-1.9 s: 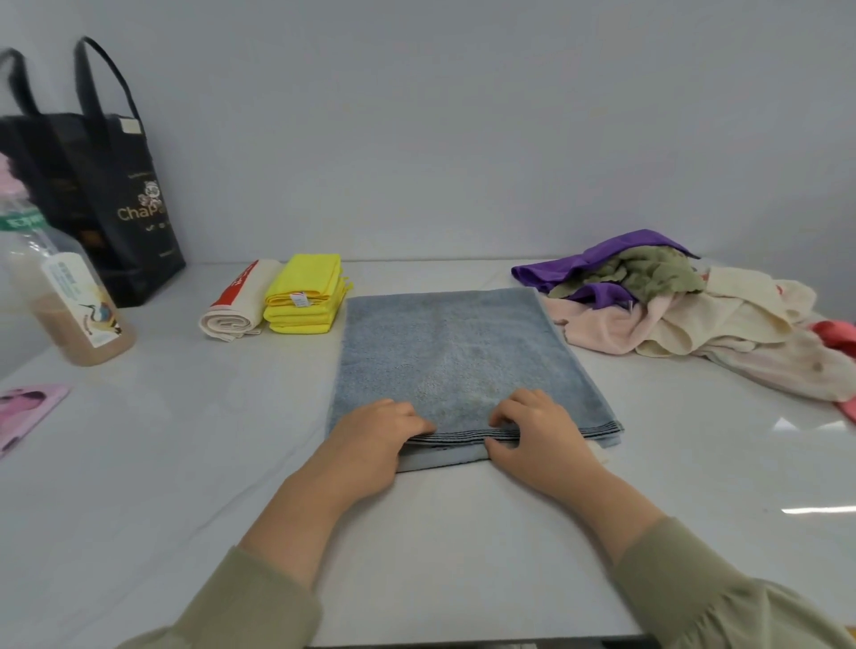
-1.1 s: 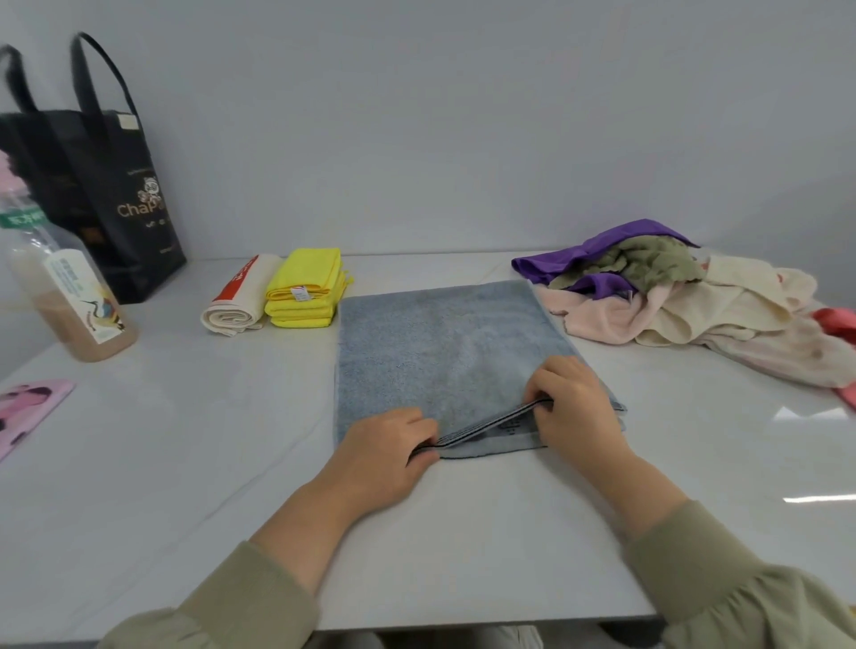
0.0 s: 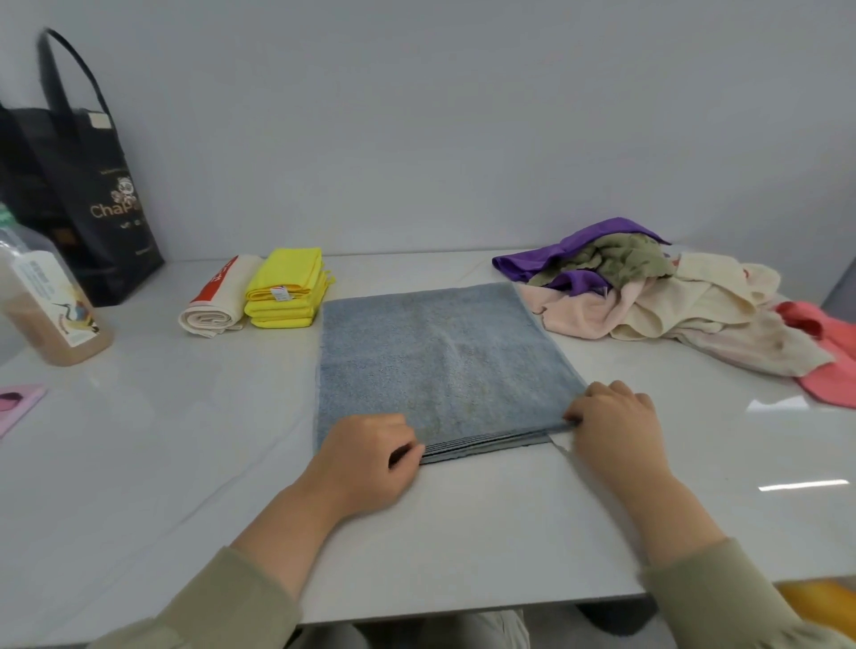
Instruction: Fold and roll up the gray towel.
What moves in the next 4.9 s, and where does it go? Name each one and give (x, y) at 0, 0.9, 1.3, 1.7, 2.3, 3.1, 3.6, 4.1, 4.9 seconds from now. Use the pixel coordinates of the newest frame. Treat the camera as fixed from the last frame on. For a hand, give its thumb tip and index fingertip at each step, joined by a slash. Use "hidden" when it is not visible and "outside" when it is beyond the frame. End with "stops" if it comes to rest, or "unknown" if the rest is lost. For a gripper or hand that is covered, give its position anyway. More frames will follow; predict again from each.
gray towel: (439, 364) (481, 449) (470, 456) (464, 469) (454, 469) (464, 466) (457, 415) (456, 352) (457, 377)
left hand: (418, 441)/(400, 459) (454, 387)/(451, 353) (415, 415)/(392, 390) (402, 376)/(392, 351) (363, 374)/(337, 349) (334, 361)/(327, 355) (333, 310)/(337, 305) (326, 312)/(319, 309) (339, 386)/(355, 374)
right hand: (590, 425)/(567, 420) (494, 389)/(503, 354) (501, 400)/(497, 365) (423, 392)/(426, 361) (512, 359)/(523, 335) (549, 349)/(546, 340) (565, 304)/(565, 315) (585, 306)/(570, 295) (578, 375)/(574, 381)

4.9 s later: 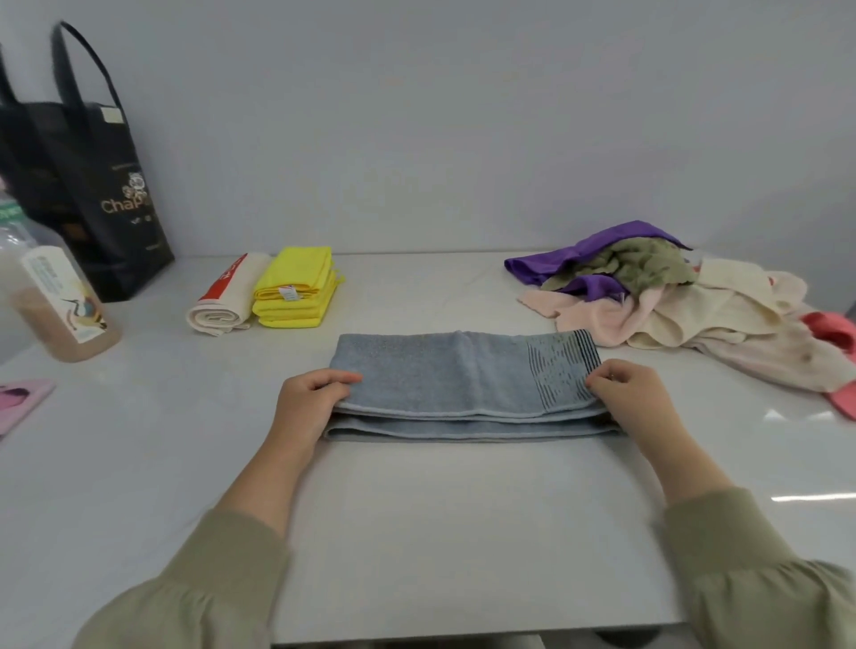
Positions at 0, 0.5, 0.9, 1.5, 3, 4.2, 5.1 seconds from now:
gray towel: (468, 384) (462, 400) (464, 395) (466, 397) (468, 429) (479, 412) (486, 476)
left hand: (347, 391)/(363, 378) (347, 432)/(368, 447) (452, 415)/(440, 366) (443, 435)/(446, 424) (453, 389)/(437, 356) (418, 383)/(402, 361) (471, 409)/(459, 368)
right hand: (594, 385)/(590, 391) (593, 385)/(585, 392) (589, 384)/(580, 388) (608, 412)/(600, 420) (483, 365)/(484, 349) (561, 398)/(580, 383) (485, 386)/(497, 369)

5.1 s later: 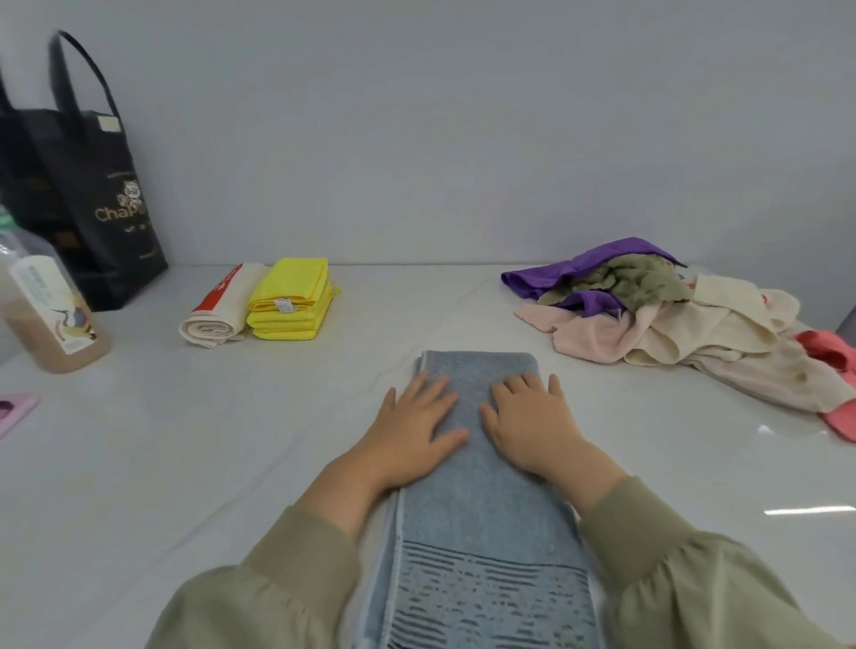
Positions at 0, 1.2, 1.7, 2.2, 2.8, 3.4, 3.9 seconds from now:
gray towel: (481, 495) (465, 474) (471, 473) (473, 459) (467, 453) (469, 469) (465, 467)
left hand: (468, 427)/(455, 384) (422, 350)/(419, 332) (447, 396)/(439, 366) (416, 363)/(386, 347) (392, 349)/(407, 349) (406, 394)/(406, 377) (408, 382)/(387, 389)
right hand: (481, 403)/(493, 386) (462, 392)/(461, 360) (485, 374)/(502, 380) (489, 366)/(483, 341) (517, 351)/(500, 349) (502, 394)/(509, 384) (497, 397)/(508, 372)

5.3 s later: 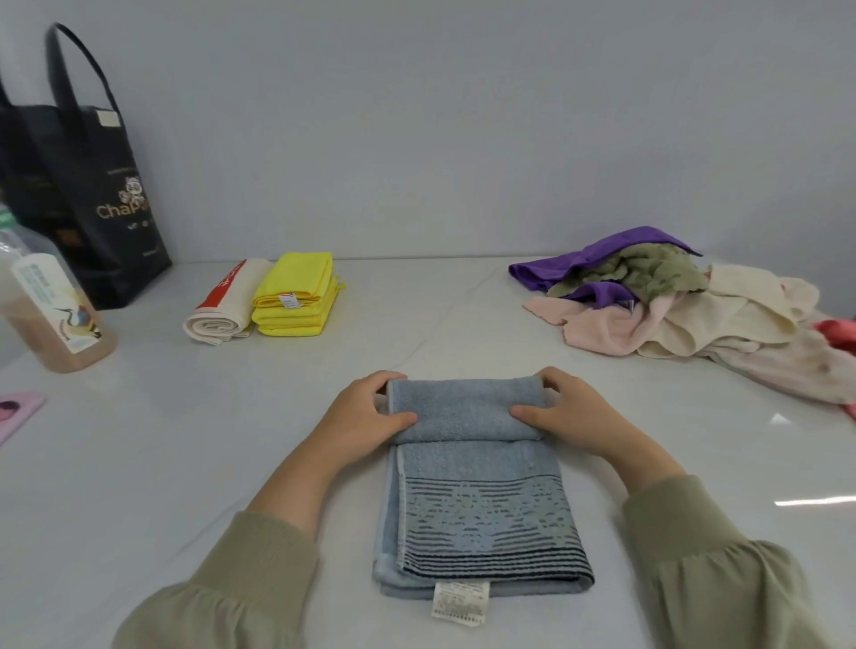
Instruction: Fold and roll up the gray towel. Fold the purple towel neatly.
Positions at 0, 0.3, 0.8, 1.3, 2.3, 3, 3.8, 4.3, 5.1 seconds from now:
gray towel: (476, 468) (471, 430) (475, 431) (465, 402) (468, 423) (390, 319) (355, 277) (354, 286) (354, 286)
left hand: (417, 414)/(412, 380) (403, 399)/(403, 379) (416, 395)/(404, 391) (408, 398)/(409, 357) (450, 423)/(440, 388) (389, 401)/(391, 359) (375, 314)/(369, 280) (475, 359)/(462, 334) (481, 363)/(466, 336)
right hand: (508, 411)/(524, 397) (523, 393)/(527, 375) (515, 377)/(526, 383) (522, 401)/(509, 364) (489, 404)/(493, 387) (452, 341)/(475, 319) (442, 333)/(455, 325) (534, 329)/(540, 311) (587, 282)/(585, 279)

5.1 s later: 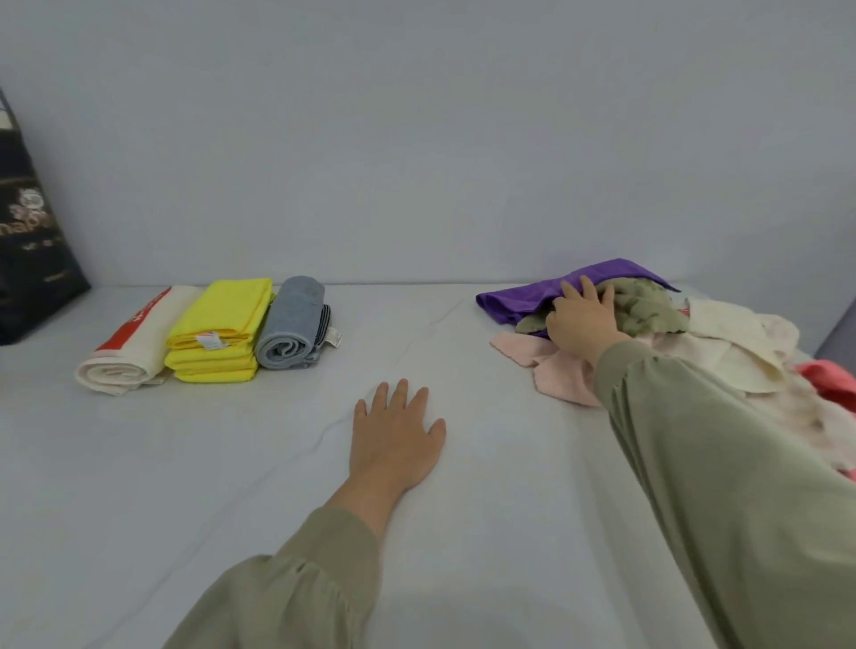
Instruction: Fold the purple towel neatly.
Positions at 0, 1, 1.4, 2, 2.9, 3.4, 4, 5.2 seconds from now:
purple towel with hanging loop: hidden (379, 418) (379, 422) (378, 414) (372, 417) (403, 442) (395, 466) (415, 456)
green patterned cloth: (634, 306) (542, 384) (530, 387) (625, 327) (614, 336) stops
left hand: (438, 413)/(422, 379) (282, 424)/(293, 405) (381, 412)/(353, 341) (439, 440)/(432, 394) (261, 411)/(284, 408) (323, 411)/(334, 415) (300, 399)/(298, 352) (405, 474)/(384, 428)
right hand: (557, 316)/(556, 311) (432, 432)/(486, 380) (534, 408)/(525, 381) (568, 362)/(584, 346) (533, 420)/(516, 396) (518, 399)/(513, 420) (502, 394)/(518, 351) (468, 441)/(479, 405)

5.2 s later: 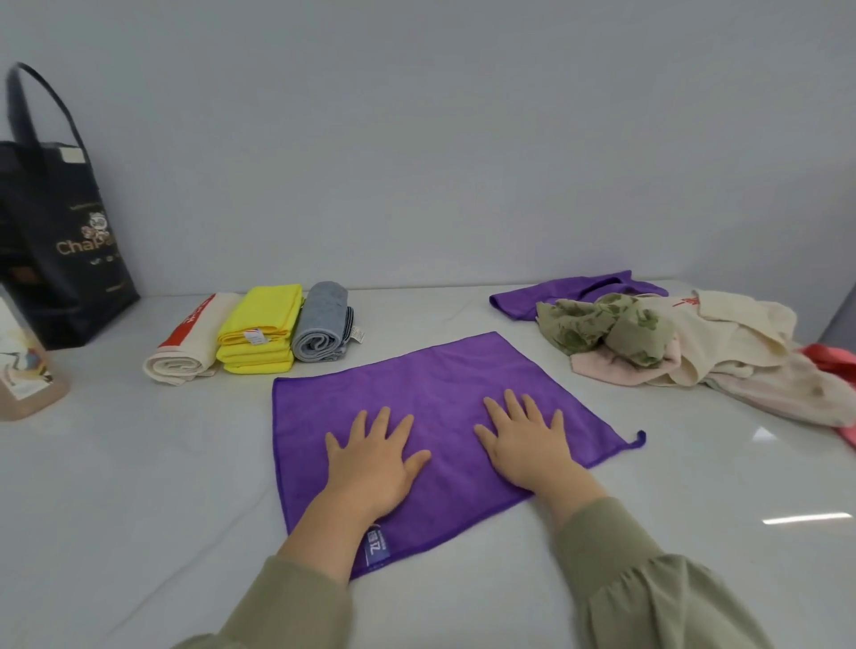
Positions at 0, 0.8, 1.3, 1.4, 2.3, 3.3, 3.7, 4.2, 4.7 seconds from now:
purple towel with hanging loop: (435, 435) (461, 508) (458, 500) (452, 493) (444, 473) (434, 416) (444, 429) (445, 444) (444, 450)
left hand: (427, 445)/(407, 410) (420, 447)/(410, 406) (346, 383)/(344, 381) (335, 377)/(329, 370) (330, 380)/(330, 349) (340, 293)/(346, 290) (319, 369)/(317, 366) (311, 468)/(333, 461) (309, 475)/(334, 480)
right hand: (481, 420)/(489, 391) (497, 429)/(496, 396) (522, 374)/(522, 372) (526, 366)/(527, 367) (513, 365)/(513, 361) (516, 292)/(503, 300) (552, 348)/(549, 347) (568, 453)/(559, 464) (596, 448)/(591, 466)

